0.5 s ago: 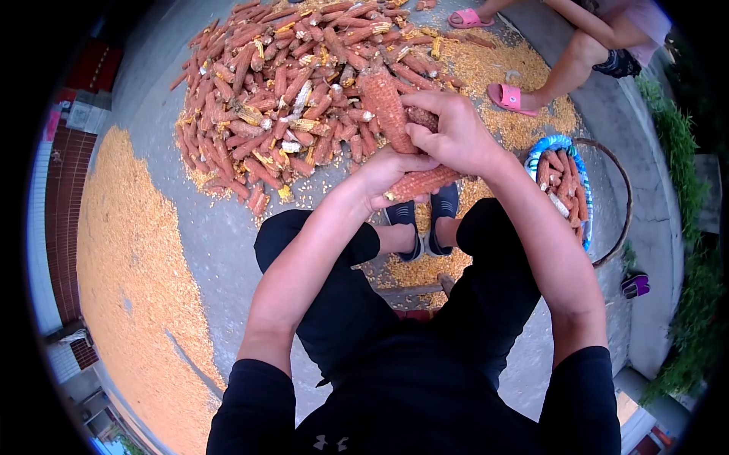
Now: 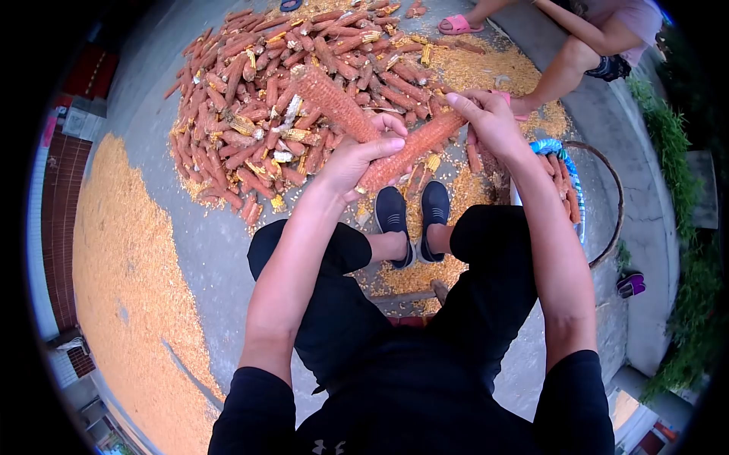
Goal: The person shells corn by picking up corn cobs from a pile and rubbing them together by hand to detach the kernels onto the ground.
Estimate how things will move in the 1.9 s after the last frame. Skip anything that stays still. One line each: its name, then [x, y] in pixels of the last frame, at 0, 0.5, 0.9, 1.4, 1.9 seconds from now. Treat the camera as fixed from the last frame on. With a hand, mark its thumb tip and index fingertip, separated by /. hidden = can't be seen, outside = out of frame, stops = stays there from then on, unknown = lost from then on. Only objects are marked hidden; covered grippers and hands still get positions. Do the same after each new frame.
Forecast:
thick shelled red corn cob: [336, 105] [333, 103] [327, 99] [455, 81] [570, 192]
long shelled red corn cob: [410, 149] [449, 82] [363, 102] [469, 90] [582, 188]
dark shelled red corn cob: [490, 154] [506, 137] [428, 147] [440, 154] [573, 215]
left hand: [398, 138]/[403, 134] [378, 135]/[390, 127] [387, 121]/[397, 114] [438, 171]/[430, 122] [411, 149]/[414, 134]
right hand: [450, 99]/[453, 106] [492, 94]/[498, 94] [408, 149]/[417, 132] [445, 118]/[458, 115] [577, 179]/[571, 182]

